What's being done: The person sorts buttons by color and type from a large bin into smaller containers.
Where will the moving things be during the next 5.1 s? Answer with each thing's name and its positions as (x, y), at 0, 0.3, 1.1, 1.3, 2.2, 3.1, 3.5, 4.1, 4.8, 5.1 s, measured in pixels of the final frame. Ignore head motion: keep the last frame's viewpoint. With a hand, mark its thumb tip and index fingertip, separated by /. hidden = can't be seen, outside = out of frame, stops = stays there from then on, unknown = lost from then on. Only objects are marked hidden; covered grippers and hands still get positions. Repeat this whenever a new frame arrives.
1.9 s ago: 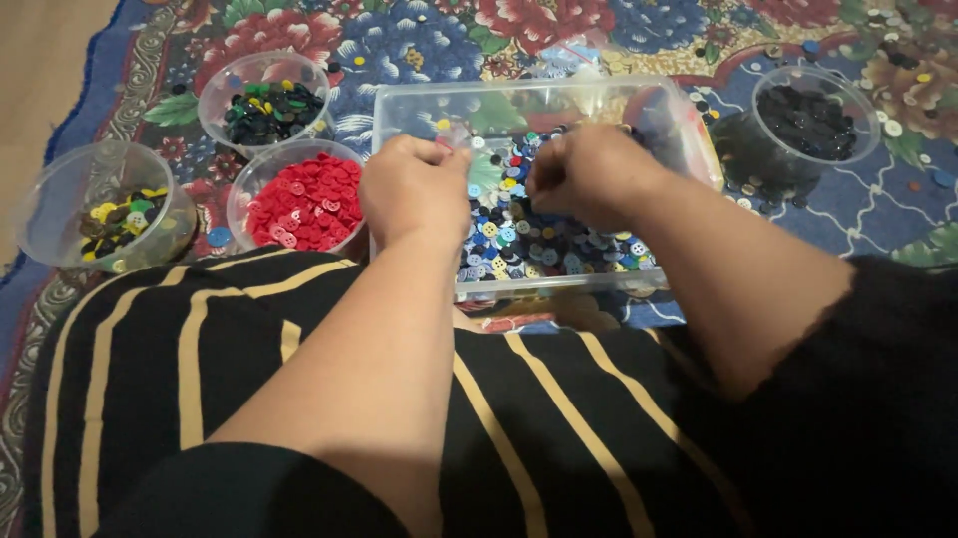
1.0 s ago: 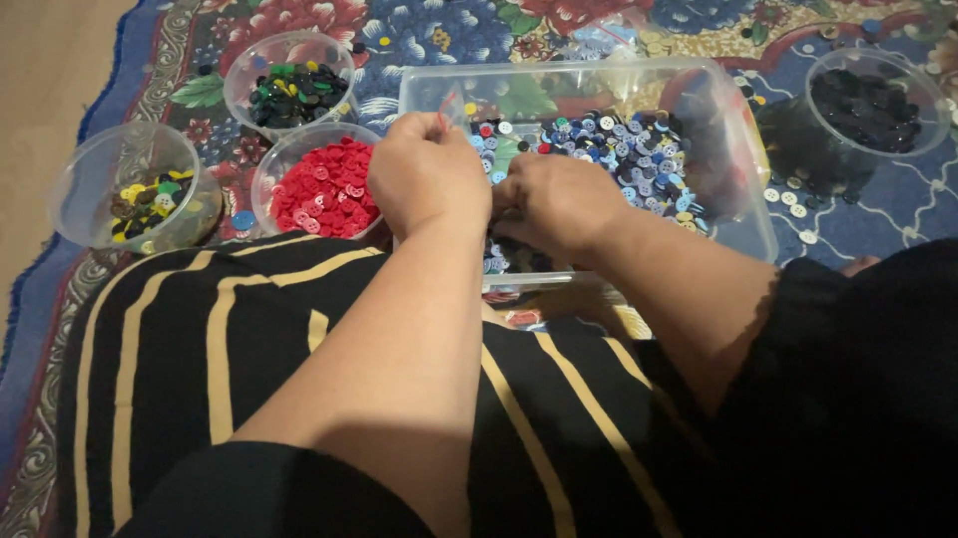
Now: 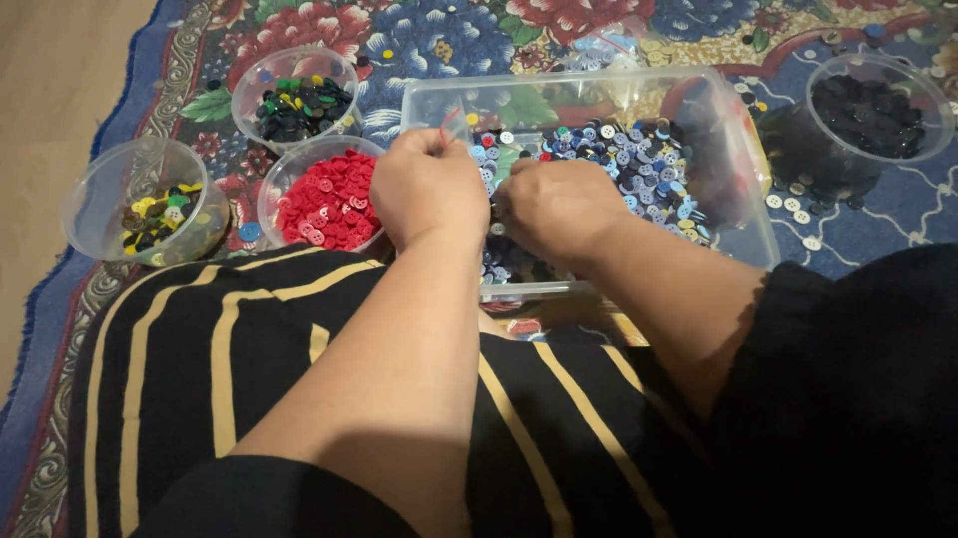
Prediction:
small clear zip bag with red strip: (452, 126) (456, 128) (467, 127) (488, 136) (499, 156) (522, 166) (536, 155) (479, 147) (437, 134) (451, 150)
left hand: (450, 144)/(456, 149) (449, 146)/(455, 147) (463, 147)/(465, 146) (480, 162)/(477, 155) (510, 171)/(507, 147) (492, 140)/(515, 143) (532, 177)/(527, 166) (486, 165)/(477, 150) (434, 147)/(437, 142) (438, 155)/(444, 154)
right hand: (503, 212)/(526, 208) (537, 189)/(541, 194) (529, 221)/(531, 215) (531, 209)/(527, 208) (520, 138)/(525, 159) (539, 139)/(548, 147) (557, 105)/(566, 117) (572, 188)/(567, 182) (505, 253)/(504, 235) (509, 197)/(494, 181)

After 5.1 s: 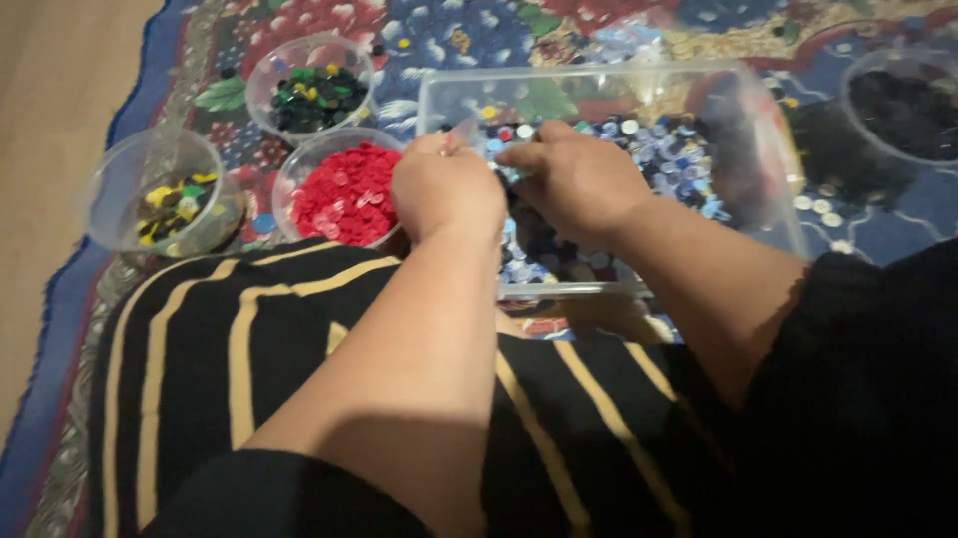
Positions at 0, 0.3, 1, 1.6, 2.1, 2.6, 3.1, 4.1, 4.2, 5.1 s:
small clear zip bag with red strip: (465, 138) (473, 140) (456, 127) (506, 139) (531, 151) (527, 162) (443, 122) (453, 135) (454, 133) (447, 130)
left hand: (452, 143)/(458, 141) (470, 151)/(472, 147) (447, 135)/(455, 124) (512, 164)/(503, 142) (535, 154)/(527, 138) (506, 133)/(524, 136) (427, 122)/(445, 115) (440, 132)/(464, 129) (436, 134)/(463, 131) (431, 132)/(456, 129)
right hand: (525, 186)/(509, 170) (523, 189)/(523, 186) (516, 213)/(517, 198) (541, 97)/(545, 109) (541, 102)/(545, 116) (532, 122)/(517, 123) (513, 200)/(501, 180) (494, 210)/(508, 201) (495, 209)/(511, 203) (545, 187)/(552, 185)

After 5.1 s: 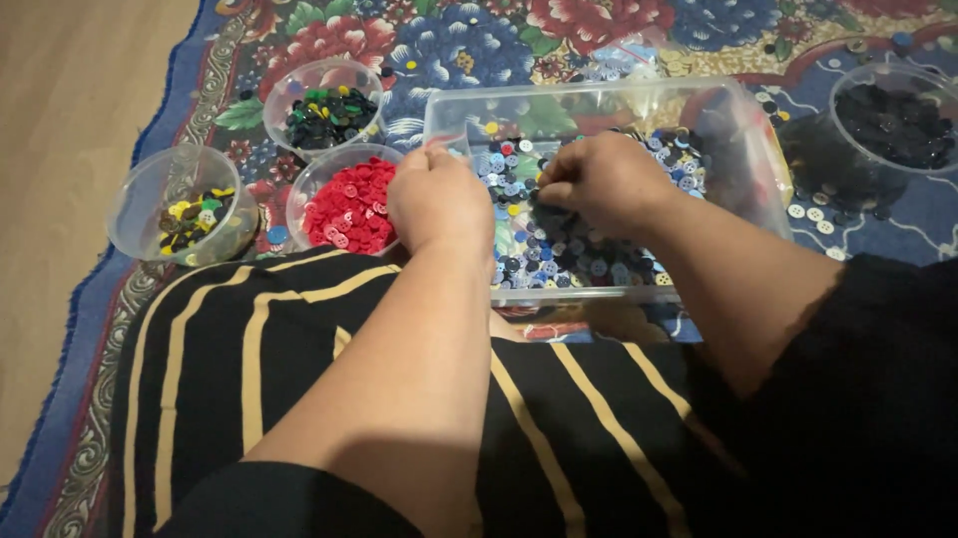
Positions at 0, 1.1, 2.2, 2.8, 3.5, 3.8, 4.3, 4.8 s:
small clear zip bag with red strip: (448, 146) (532, 164) (584, 165) (566, 155) (541, 141) (559, 160) stops
left hand: (432, 148)/(456, 145) (518, 177)/(509, 140) (577, 192)/(548, 197) (547, 182)/(551, 181) (538, 168)/(542, 170) (528, 179)/(537, 178) (507, 211)/(503, 214) (529, 215)/(533, 228)
right hand: (544, 200)/(551, 198) (547, 136)/(549, 143) (699, 175)/(687, 159) (625, 228)/(621, 219) (622, 230)/(619, 223) (612, 195)/(604, 193) (560, 230)/(563, 226) (586, 222)/(580, 218)

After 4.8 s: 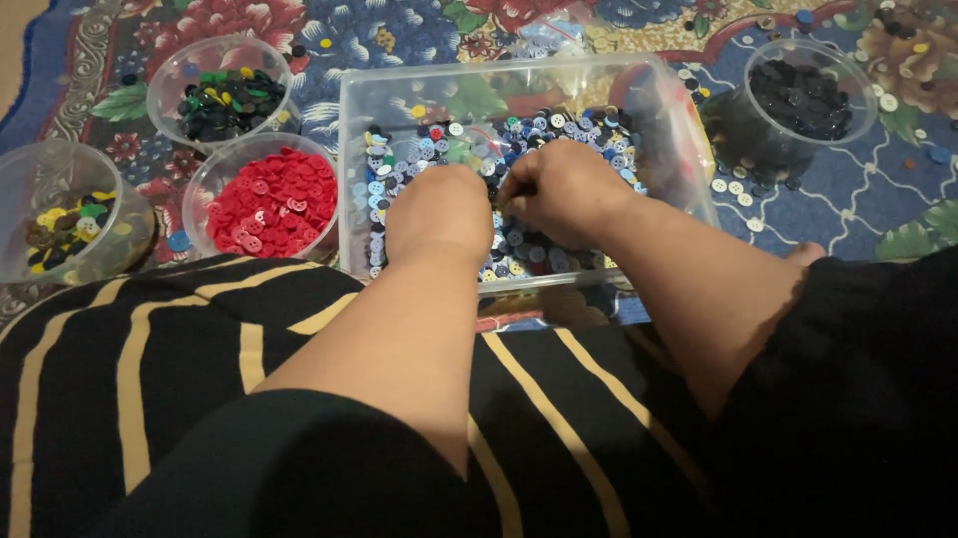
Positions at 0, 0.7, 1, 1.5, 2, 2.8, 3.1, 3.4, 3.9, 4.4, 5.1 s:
small clear zip bag with red strip: (477, 152) (477, 152) (489, 129) (502, 142) (495, 143) (543, 167) (525, 182) (513, 154) (513, 154) (514, 163) (487, 148)
left hand: (455, 204)/(462, 217) (501, 149)/(474, 118) (509, 165)/(465, 99) (490, 151)/(500, 139) (492, 164)/(500, 118) (460, 192)/(464, 202) (457, 200)/(460, 195) (454, 183)/(457, 194) (461, 187)/(458, 195) (510, 159)/(510, 157) (506, 175)/(486, 172)
right hand: (513, 209)/(509, 206) (545, 123)/(542, 122) (517, 115)/(516, 120) (522, 113)/(525, 123) (501, 153)/(511, 164) (583, 151)/(596, 164) (552, 165)/(541, 157) (550, 184)/(534, 177) (529, 199)/(527, 200) (511, 146)/(512, 156) (529, 107)/(533, 114)

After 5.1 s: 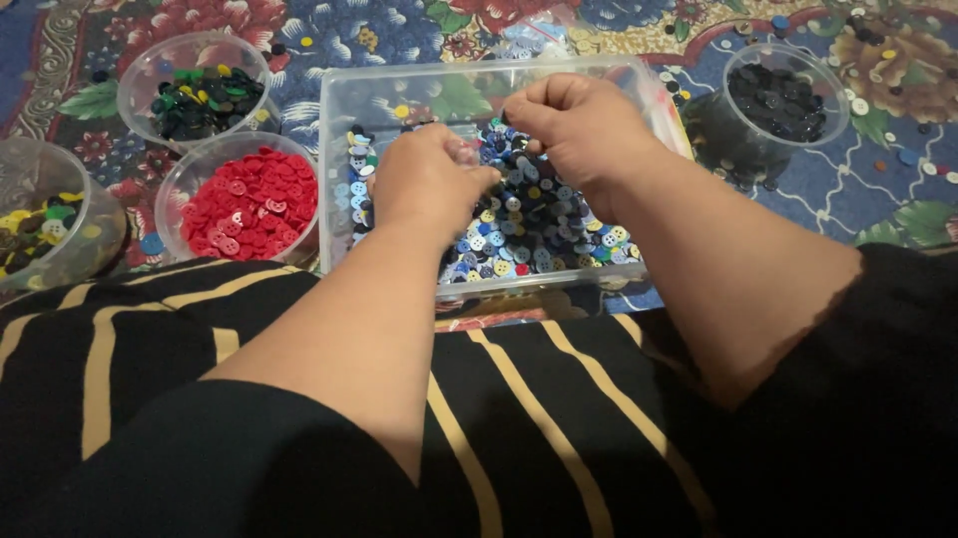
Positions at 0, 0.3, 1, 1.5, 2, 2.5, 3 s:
small clear zip bag with red strip: (467, 152) (476, 163) (507, 183) (468, 149) (479, 185) stops
left hand: (486, 179)/(466, 176) (487, 193)/(475, 183) (485, 169)/(487, 167) (445, 151)/(451, 155) (440, 208)/(435, 200) (437, 215)/(433, 215) (444, 218)/(445, 221)
right hand: (508, 112)/(512, 119) (479, 164)/(483, 171) (504, 168)/(519, 176) (552, 178)/(555, 173) (506, 226)/(501, 211) (505, 232)/(498, 227) (524, 214)/(515, 213)

